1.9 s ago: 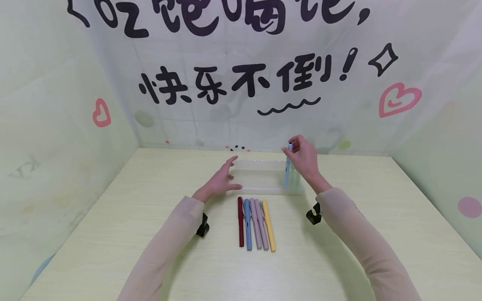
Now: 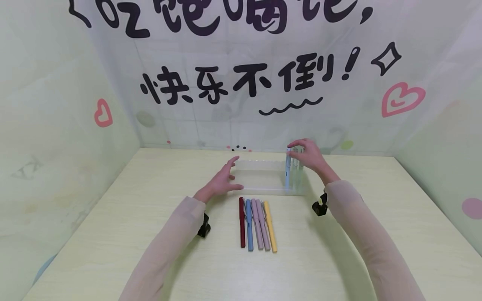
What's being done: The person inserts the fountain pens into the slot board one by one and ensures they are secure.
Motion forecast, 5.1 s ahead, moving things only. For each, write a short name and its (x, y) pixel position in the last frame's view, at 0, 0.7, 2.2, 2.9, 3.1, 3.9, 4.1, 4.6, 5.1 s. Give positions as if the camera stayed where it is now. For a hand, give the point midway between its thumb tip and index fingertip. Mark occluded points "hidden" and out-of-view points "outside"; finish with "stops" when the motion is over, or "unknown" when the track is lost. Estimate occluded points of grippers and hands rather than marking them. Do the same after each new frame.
right hand: (281, 150) (282, 150) (283, 147) (267, 176) (264, 186) (258, 202) stops

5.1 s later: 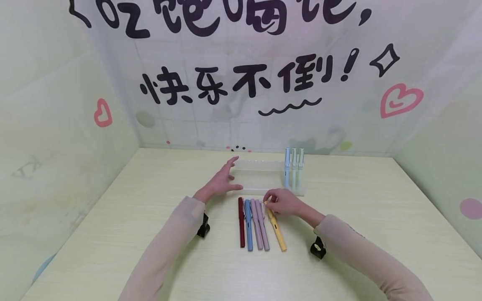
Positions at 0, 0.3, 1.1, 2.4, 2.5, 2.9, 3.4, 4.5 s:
yellow fountain pen: (275, 226) (274, 226) (279, 220) (283, 186) (283, 182) (284, 170) (285, 164) (280, 171)
right hand: (258, 204) (258, 205) (262, 198) (274, 162) (275, 159) (279, 146) (280, 141) (274, 153)

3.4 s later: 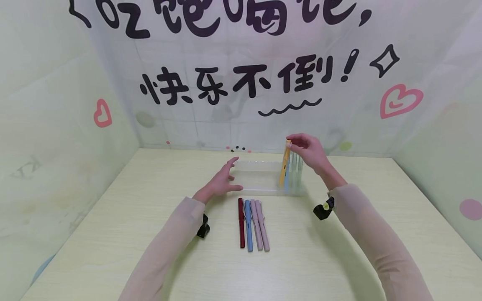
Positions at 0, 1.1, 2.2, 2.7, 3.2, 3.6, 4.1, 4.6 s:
right hand: (280, 141) (274, 153) (276, 152) (274, 151) (274, 150) (274, 150) (277, 146) (277, 147)

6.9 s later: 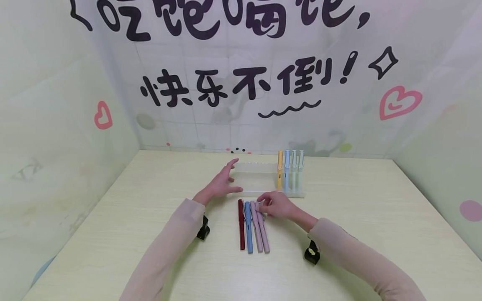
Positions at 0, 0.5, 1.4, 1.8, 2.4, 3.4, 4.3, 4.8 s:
lilac fountain pen: (262, 227) (262, 229) (274, 229) (279, 222) (277, 215) (279, 193) (280, 173) (280, 168)
right hand: (250, 206) (250, 208) (255, 207) (257, 202) (258, 194) (266, 171) (271, 152) (273, 147)

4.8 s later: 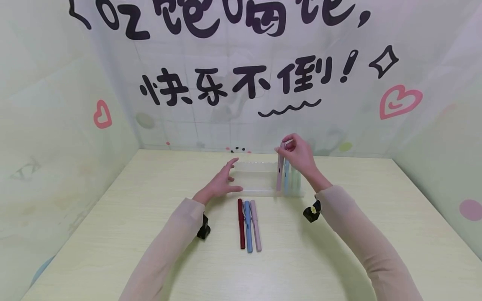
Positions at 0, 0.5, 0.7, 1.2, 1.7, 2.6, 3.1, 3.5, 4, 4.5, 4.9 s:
right hand: (273, 146) (271, 145) (269, 147) (267, 150) stops

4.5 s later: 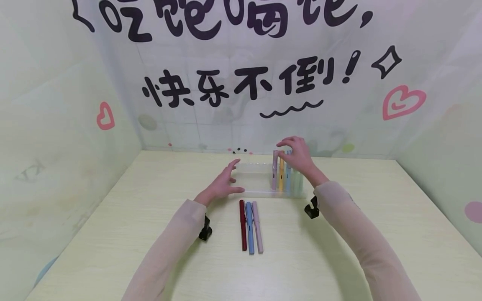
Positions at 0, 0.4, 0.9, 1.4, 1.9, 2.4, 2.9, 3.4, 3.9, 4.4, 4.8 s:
lilac fountain pen: (258, 227) (258, 227) (258, 227) (258, 227) (258, 227) (258, 227) (259, 228) (264, 227) (270, 229) (272, 226) (271, 221)
right hand: (271, 150) (269, 152) (265, 160) (257, 179) (250, 200) (244, 206) (245, 207) (246, 207) (248, 208) (249, 205) (250, 198)

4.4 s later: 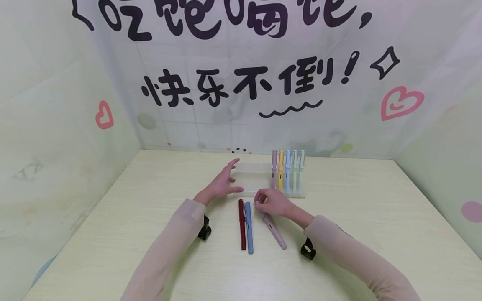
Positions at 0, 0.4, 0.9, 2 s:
lilac fountain pen: (271, 226) (270, 221) (271, 211) (272, 174)
right hand: (249, 204) (249, 197) (252, 188) (263, 151)

